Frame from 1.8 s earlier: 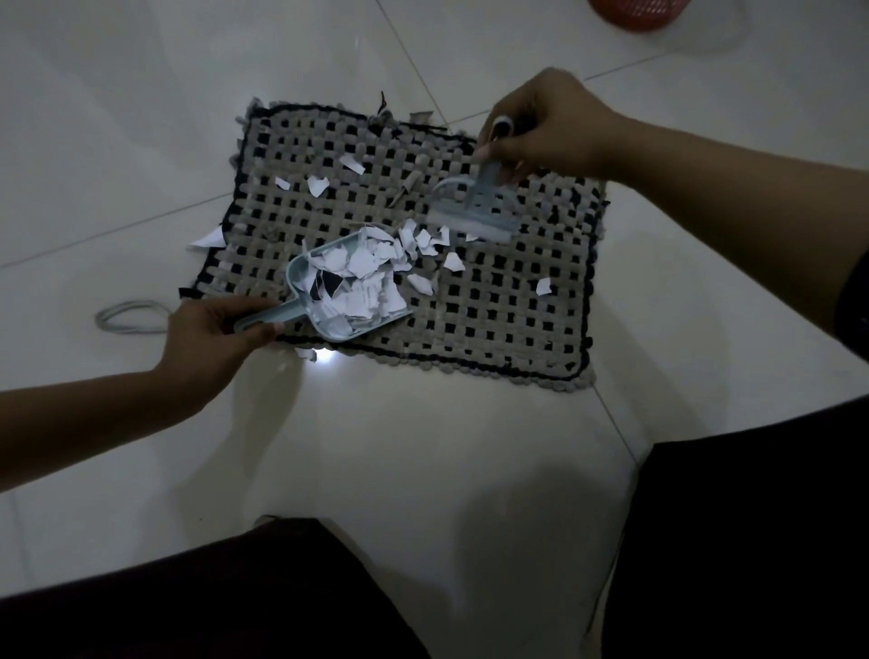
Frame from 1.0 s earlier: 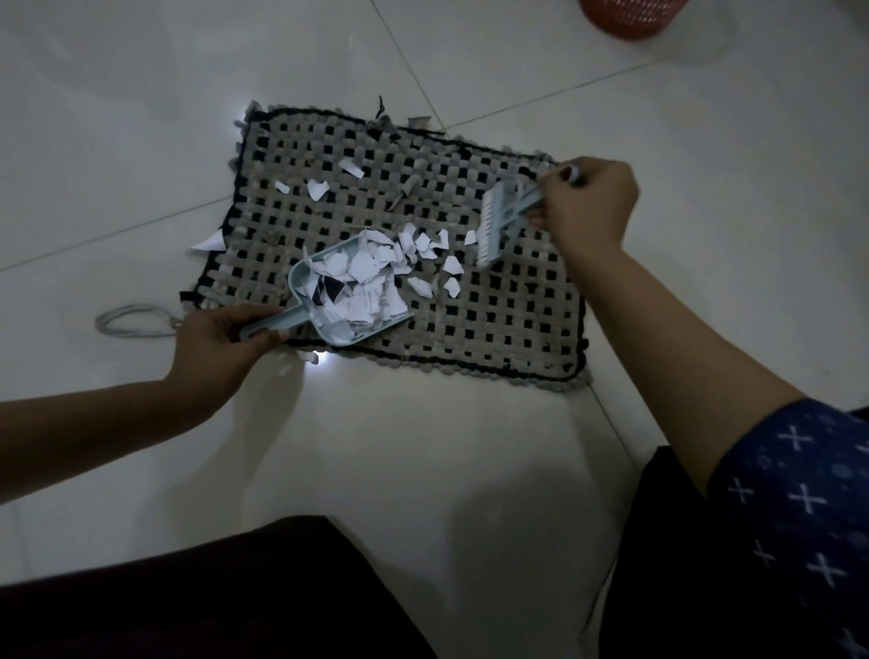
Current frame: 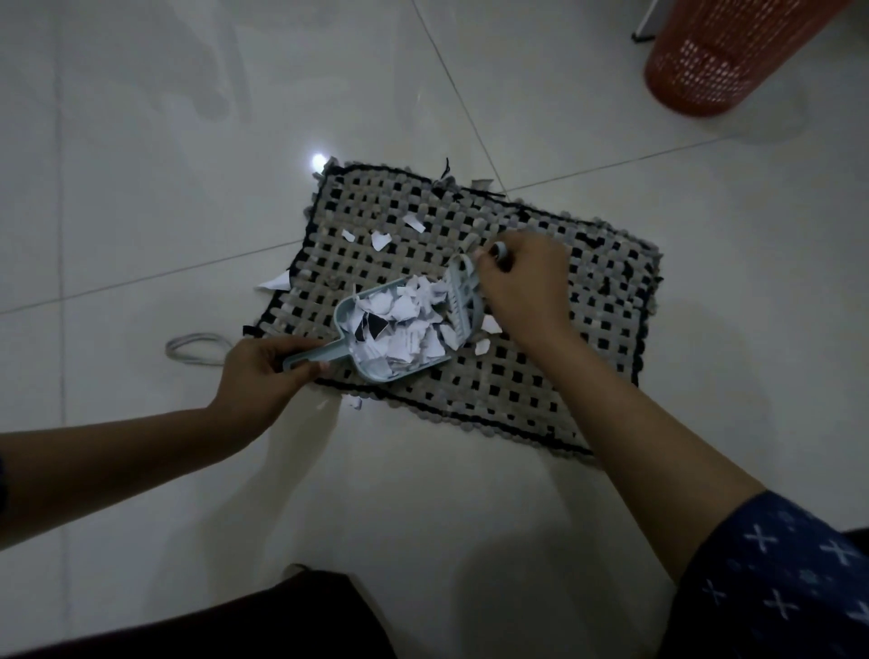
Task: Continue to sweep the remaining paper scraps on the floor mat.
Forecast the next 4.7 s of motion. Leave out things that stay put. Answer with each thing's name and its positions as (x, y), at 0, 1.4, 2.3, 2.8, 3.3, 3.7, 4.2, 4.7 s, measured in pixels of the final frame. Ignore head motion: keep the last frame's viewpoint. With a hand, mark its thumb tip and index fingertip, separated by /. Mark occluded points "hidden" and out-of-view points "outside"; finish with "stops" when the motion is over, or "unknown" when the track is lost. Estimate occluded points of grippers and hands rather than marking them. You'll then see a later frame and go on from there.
light blue dustpan: (391, 333) (380, 334) (379, 329) (384, 321) (378, 315) (378, 330) (381, 347) (384, 344)
small light blue hand brush: (466, 292) (493, 331) (491, 252) (436, 258) (417, 281) (484, 290) (489, 290) (485, 301)
pile of white paper scraps: (402, 325) (388, 328) (387, 323) (392, 315) (382, 309) (383, 324) (388, 343) (391, 340)
left hand: (324, 367)/(325, 342) (317, 366)/(319, 340) (320, 364)/(318, 335) (324, 355)/(320, 331) (319, 352)/(315, 326) (314, 368)/(318, 341) (315, 381)/(322, 354) (322, 380)/(330, 352)
right hand: (489, 250)/(495, 281) (491, 288)/(486, 286) (493, 228)/(493, 239) (444, 218)/(447, 228) (411, 256)/(418, 266) (498, 249)/(496, 246) (491, 263)/(487, 262) (485, 277)/(491, 291)

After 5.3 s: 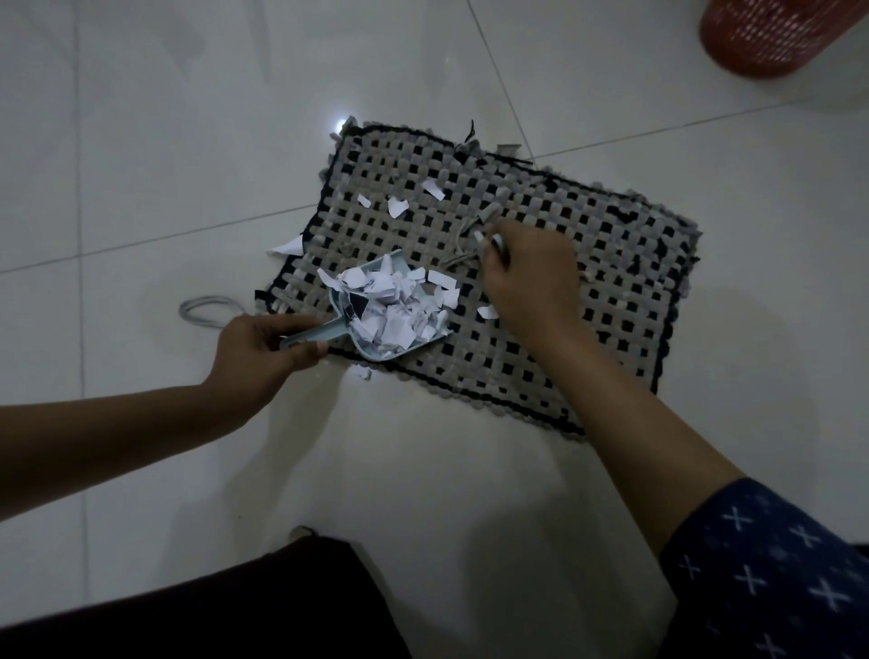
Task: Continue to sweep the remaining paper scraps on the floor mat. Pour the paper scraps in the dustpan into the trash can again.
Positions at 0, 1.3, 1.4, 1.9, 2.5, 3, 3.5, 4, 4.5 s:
light blue dustpan: (388, 308) (375, 289) (374, 287) (350, 281) (341, 271) (340, 270) (346, 263) (421, 204) (649, 73)
small light blue hand brush: (482, 249) (431, 256) (430, 254) (429, 178) (369, 209) (382, 184) (381, 222) (530, 132) (776, 49)
pile of white paper scraps: (396, 304) (385, 285) (385, 284) (359, 273) (350, 262) (347, 262) (352, 257) (430, 196) (667, 62)
left hand: (327, 346)/(329, 320) (310, 327)/(306, 302) (310, 325)/(306, 297) (294, 325)/(287, 298) (293, 319)/(282, 297) (294, 317)/(284, 296) (297, 306)/(289, 281) (363, 245)/(359, 215) (560, 98)/(562, 75)
right hand: (485, 239)/(489, 260) (433, 207)/(443, 233) (426, 206)/(438, 231) (435, 133)/(435, 145) (374, 184)/(387, 201) (372, 144)/(383, 158) (386, 174)/(394, 186) (576, 45)/(576, 67) outside

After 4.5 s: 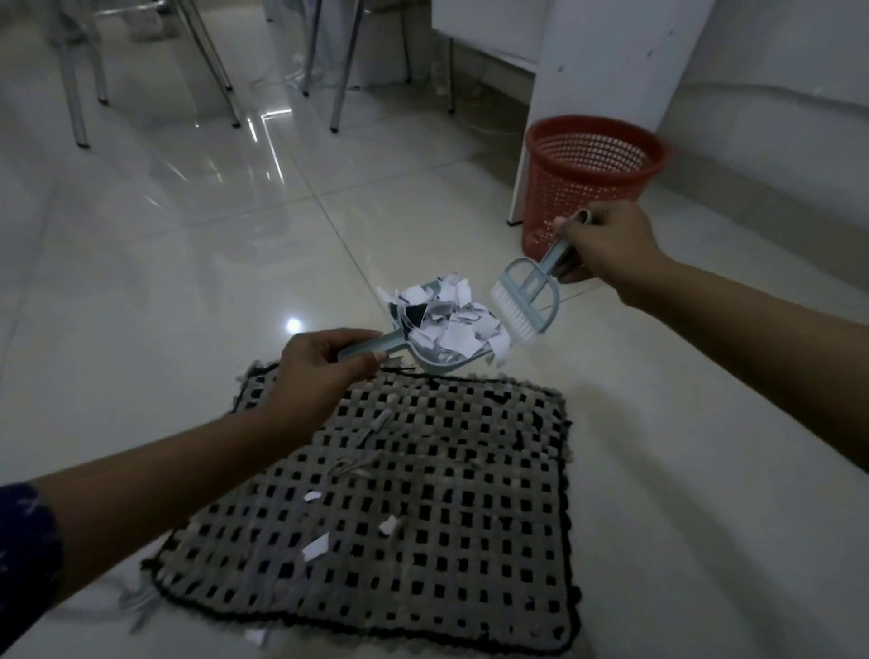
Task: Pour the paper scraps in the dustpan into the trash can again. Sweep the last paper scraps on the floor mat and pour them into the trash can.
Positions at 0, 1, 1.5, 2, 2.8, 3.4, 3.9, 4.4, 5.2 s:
light blue dustpan: (443, 327) (582, 118) (579, 126) (598, 114) (538, 111) (310, 309) (94, 495) (87, 563) (91, 565)
small light blue hand brush: (527, 295) (659, 139) (640, 137) (633, 110) (594, 122) (367, 296) (215, 416) (138, 445) (62, 533)
pile of white paper scraps: (452, 319) (585, 103) (587, 121) (593, 136) hidden hidden hidden hidden hidden
left hand: (382, 356)/(383, 337) (549, 130)/(546, 128) (553, 134)/(561, 129) (571, 115)/(571, 114) (509, 135)/(507, 120) (256, 342)/(250, 323) outside outside outside
right hand: (560, 223)/(558, 240) (708, 148)/(704, 149) (652, 147)/(656, 139) (658, 126)/(652, 122) (651, 128)/(641, 131) (410, 258)/(408, 265) (221, 361)/(234, 374) (130, 438)/(146, 453) (52, 462)/(81, 470)

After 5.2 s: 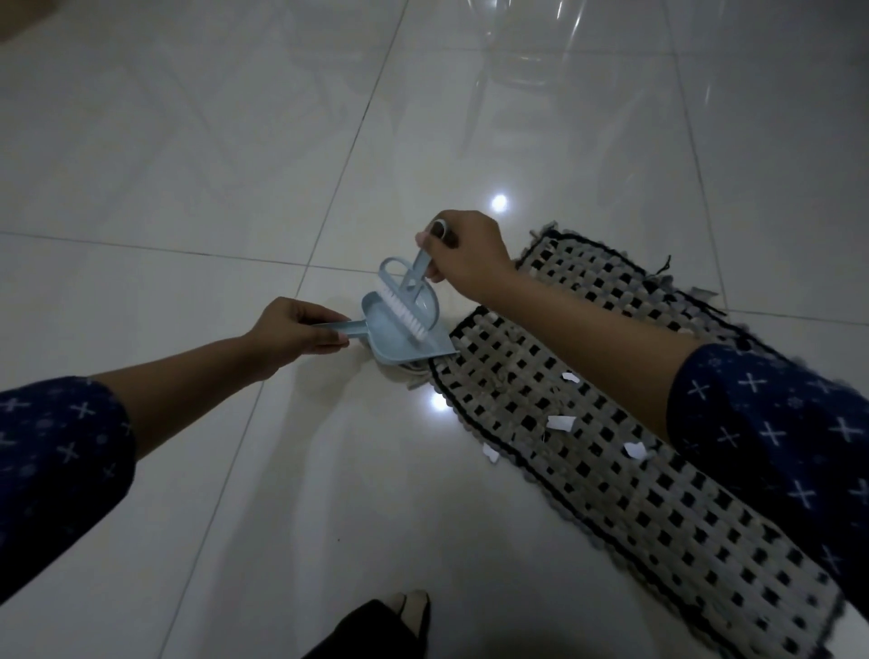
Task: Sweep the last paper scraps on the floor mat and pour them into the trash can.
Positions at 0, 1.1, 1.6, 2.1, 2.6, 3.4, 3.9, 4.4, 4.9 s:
light blue dustpan: (403, 327) (518, 336) (529, 294) (518, 274) (524, 278) (504, 263) (497, 268) (476, 385) (475, 400)
small light blue hand brush: (409, 295) (579, 261) (581, 236) (602, 255) (575, 218) (567, 294) (602, 302) (549, 314) (611, 363)
left hand: (343, 343)/(346, 327) (433, 342)/(443, 321) (450, 311)/(455, 293) (436, 294)/(446, 278) (445, 297)/(461, 285) (444, 288)/(446, 278) (433, 296)/(434, 283) (401, 397)/(411, 375) (408, 404)/(417, 381)
right hand: (425, 235)/(434, 253) (641, 193)/(632, 212) (620, 162)/(613, 181) (677, 183)/(661, 201) (662, 152)/(643, 167) (604, 345)/(589, 325) (651, 301)/(640, 287) (577, 309)/(563, 304) (635, 323)/(628, 328)

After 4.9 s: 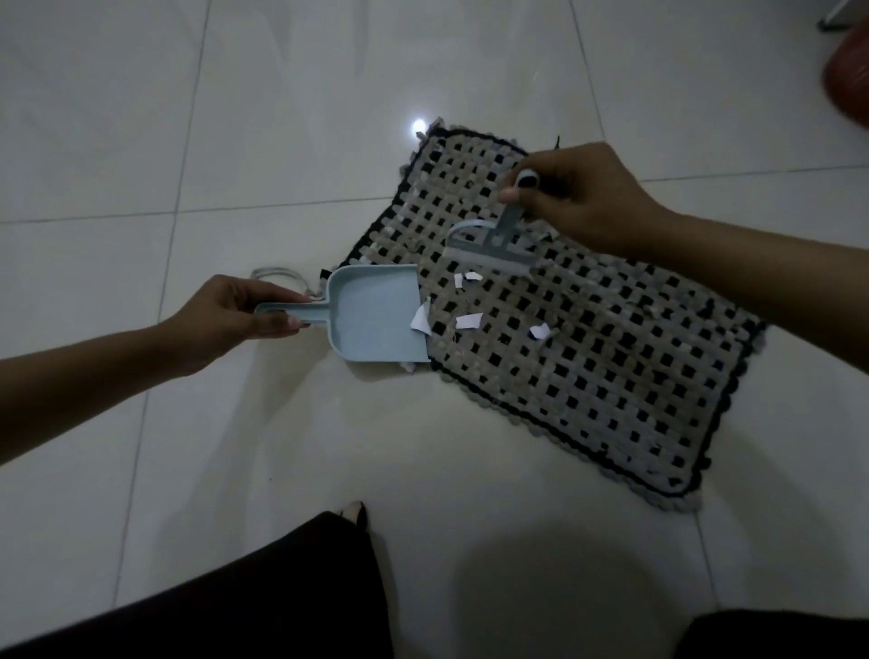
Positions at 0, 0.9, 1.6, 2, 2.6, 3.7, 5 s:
small light blue hand brush: (492, 245) (549, 324) (598, 303) (535, 296) (529, 291) (470, 242) (499, 291)
small bunch of white paper scraps: (468, 321) (468, 321) (468, 321) (468, 321) (468, 321) (458, 311) (398, 331)
left hand: (303, 331)/(311, 307) (304, 334)/(320, 307) (311, 339)/(323, 313) (316, 347)/(322, 317) stops
right hand: (505, 197)/(502, 205) (540, 268)/(533, 275) (557, 241)/(566, 247) (534, 213)/(543, 223) (536, 209)/(545, 217) (463, 234)/(476, 256) (460, 235)/(478, 257)

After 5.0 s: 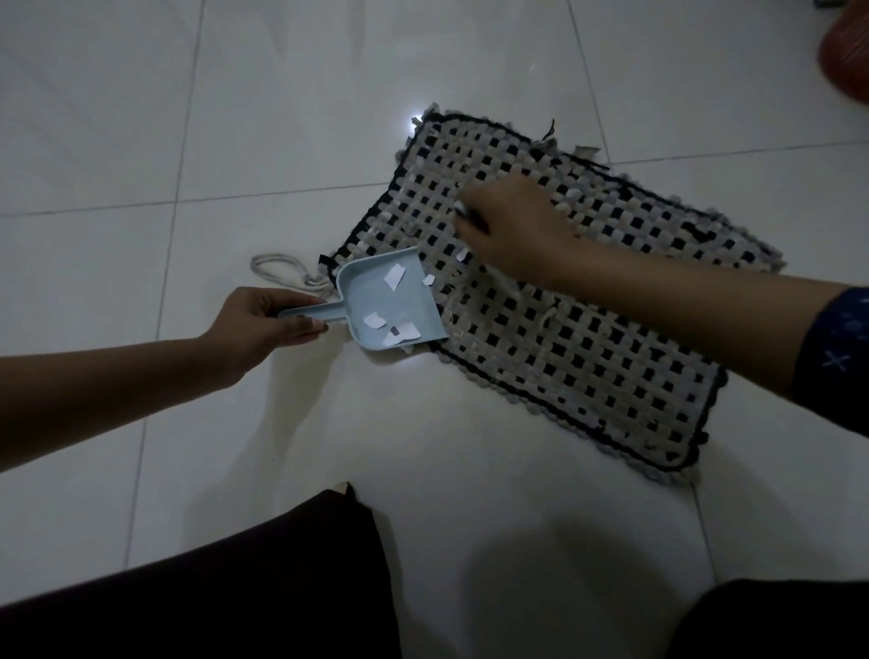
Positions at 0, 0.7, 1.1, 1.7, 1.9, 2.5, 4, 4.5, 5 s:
light blue dustpan: (388, 300) (388, 301) (360, 309) (325, 390) (331, 387) (331, 383) (363, 158) (430, 120) (504, 85)
small light blue hand brush: (494, 269) (430, 271) (446, 230) (387, 329) (357, 350) (369, 341) (430, 117) (530, 86) (553, 9)
small bunch of white paper scraps: (395, 310) (395, 309) (368, 312) (336, 393) (345, 387) (343, 387) (373, 170) (438, 135) (508, 98)
left hand: (317, 329)/(324, 303) (317, 330)/(322, 303) (282, 347)/(290, 325) (248, 444)/(253, 417) (260, 438)/(263, 413) (264, 437)/(262, 414) (274, 231)/(279, 202) (337, 185)/(341, 159) (418, 139)/(424, 113)
right hand: (455, 213)/(472, 235) (420, 266)/(434, 282) (477, 154)/(483, 180) (374, 295)/(395, 312) (347, 299)/(365, 316) (354, 301)/(372, 313) (506, 67)/(494, 80) (618, 23)/(604, 36) outside

